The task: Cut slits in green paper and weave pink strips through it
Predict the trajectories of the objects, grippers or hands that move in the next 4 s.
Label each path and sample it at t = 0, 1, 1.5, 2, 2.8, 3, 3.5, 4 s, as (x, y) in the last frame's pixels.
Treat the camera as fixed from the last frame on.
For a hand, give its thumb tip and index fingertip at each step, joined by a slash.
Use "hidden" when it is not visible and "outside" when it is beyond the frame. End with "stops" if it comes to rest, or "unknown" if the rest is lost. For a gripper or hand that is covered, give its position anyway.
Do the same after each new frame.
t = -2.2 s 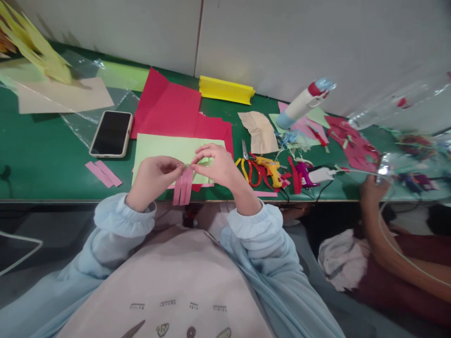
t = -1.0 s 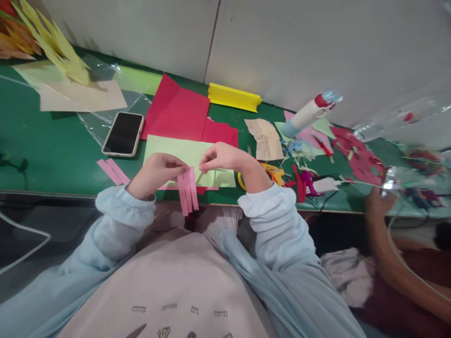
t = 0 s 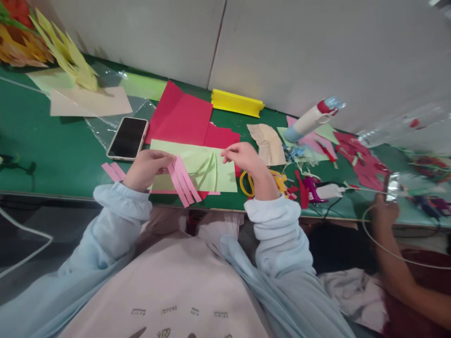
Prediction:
bunch of pink paper strips: (183, 181) (189, 179) (190, 181) (184, 188) (184, 191) (184, 191) (183, 191) (164, 183)
narrow slit light green paper: (210, 169) (209, 162) (209, 162) (206, 178) (204, 180) (205, 180) (205, 181) (211, 171)
thin light green paper strip: (198, 167) (194, 160) (195, 151) (192, 163) hidden hidden hidden (189, 158)
left hand: (177, 158)/(176, 160) (182, 159)/(179, 162) (182, 160)/(178, 161) (182, 171)/(180, 173) (182, 175)/(183, 171) (181, 177)/(182, 170) (182, 175)/(183, 171) (152, 161)/(151, 164)
right hand: (220, 153)/(221, 160) (178, 181)/(183, 182) (183, 175)/(184, 185) (191, 168)/(197, 175) (188, 171)/(187, 173) (188, 172)/(186, 173) (186, 171)/(185, 173) (217, 161)/(217, 164)

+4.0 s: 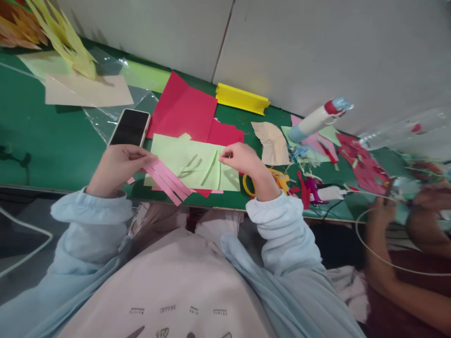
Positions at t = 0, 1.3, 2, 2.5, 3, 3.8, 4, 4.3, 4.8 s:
bunch of pink paper strips: (168, 180) (186, 183) stops
narrow slit light green paper: (214, 169) (231, 171) (222, 182) (201, 202) (195, 197) (199, 200) (195, 194) stops
left hand: (155, 158)/(154, 160) (179, 160)/(175, 164) (162, 153)/(157, 147) (181, 190)/(183, 196) (177, 195)/(176, 194) (175, 190)/(172, 195) (170, 187)/(167, 192) (166, 187)/(164, 191) (168, 191)/(165, 194)
right hand: (222, 160)/(222, 163) (228, 162)/(229, 163) (217, 175)/(218, 176) (192, 195)/(192, 196) (189, 195)/(190, 197) (189, 194)/(188, 196) (193, 192)/(190, 185) (203, 184)/(200, 194) (202, 198)/(203, 193)

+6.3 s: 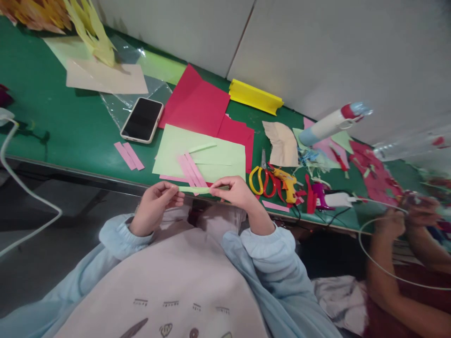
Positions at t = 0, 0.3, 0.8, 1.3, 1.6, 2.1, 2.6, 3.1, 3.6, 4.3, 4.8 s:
narrow slit light green paper: (197, 190) (211, 202) (214, 204) (214, 203) (211, 198) (209, 187) (208, 182) (205, 183) (203, 180) (203, 182) (204, 184)
left hand: (180, 186)/(177, 191) (184, 190)/(186, 190) (196, 194)/(197, 196) (195, 191)/(195, 193) (192, 188)/(195, 187) (191, 187)/(194, 188) (188, 187)/(193, 187) (186, 186)/(192, 187) (187, 186)/(191, 185) (183, 185)/(187, 184) (201, 178)/(204, 181)
right hand: (208, 191)/(210, 192) (226, 200)/(227, 203) (230, 201)/(231, 204) (230, 200)/(230, 203) (226, 196)/(227, 197) (224, 183)/(226, 186) (220, 179)/(223, 181) (215, 179)/(218, 180) (211, 176)/(215, 177) (212, 179)/(216, 181) (213, 182)/(217, 184)

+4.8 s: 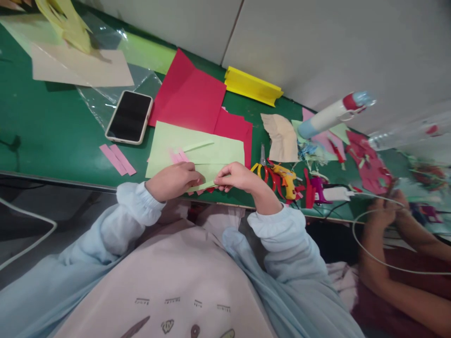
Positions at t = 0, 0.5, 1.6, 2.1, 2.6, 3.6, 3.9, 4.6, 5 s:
left hand: (198, 180)/(202, 182) (196, 179)/(201, 183) (196, 177)/(199, 180) (189, 178)/(191, 181) (182, 194)/(189, 191) (190, 184)/(196, 185) (193, 185)/(200, 185) (190, 181)/(197, 186) (193, 181)/(199, 185)

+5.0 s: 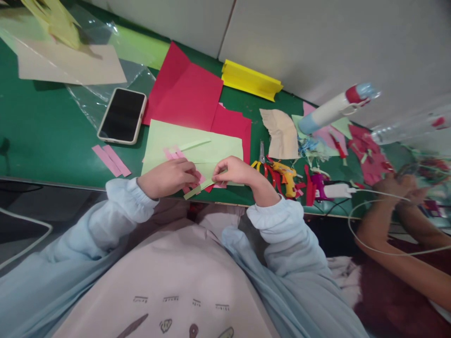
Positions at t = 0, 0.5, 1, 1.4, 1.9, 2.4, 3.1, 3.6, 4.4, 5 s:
narrow slit light green paper: (199, 189) (200, 188) (200, 189) (201, 196) (215, 192) (218, 187) (215, 185) (214, 185) (215, 183) (218, 182)
left hand: (190, 180)/(196, 185) (190, 179)/(193, 184) (189, 179)/(194, 182) (192, 180)/(199, 179) (202, 175)/(206, 177) (201, 172)/(203, 173) (201, 173)/(204, 173) (199, 171)/(198, 173) (200, 171)/(200, 174) (185, 170)/(183, 171)
right hand: (213, 181)/(214, 182) (214, 180)/(216, 181) (214, 179)/(215, 180) (215, 188)/(216, 188) (231, 184)/(232, 185) (233, 182)/(235, 182) (228, 180)/(231, 179) (229, 179)/(230, 179) (229, 178)/(231, 177) (232, 175)/(234, 175)

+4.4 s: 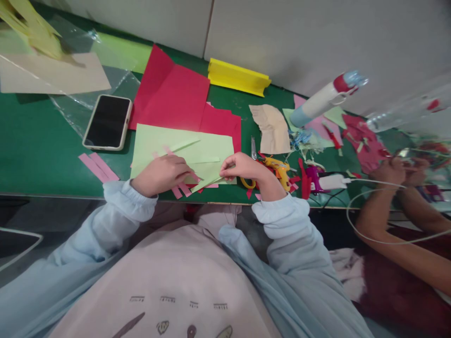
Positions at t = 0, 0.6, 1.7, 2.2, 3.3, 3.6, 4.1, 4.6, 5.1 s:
narrow slit light green paper: (206, 183) (208, 182) (188, 183) (180, 180) (159, 191) (158, 192) (166, 178) (164, 175) (190, 165)
left hand: (189, 172)/(191, 175) (172, 172)/(172, 173) (165, 158)/(172, 154) (147, 157)/(152, 151) (151, 164)/(157, 155) (152, 165)/(159, 157) (155, 182)/(175, 172) (152, 181)/(171, 170) (158, 178)/(171, 168)
right hand: (219, 177)/(222, 176) (222, 174)/(224, 173) (201, 170)/(205, 171) (197, 168)/(201, 169) (174, 178)/(176, 180) (175, 178)/(178, 178) (177, 164)/(180, 167) (175, 159)/(179, 161) (189, 151)/(193, 148)

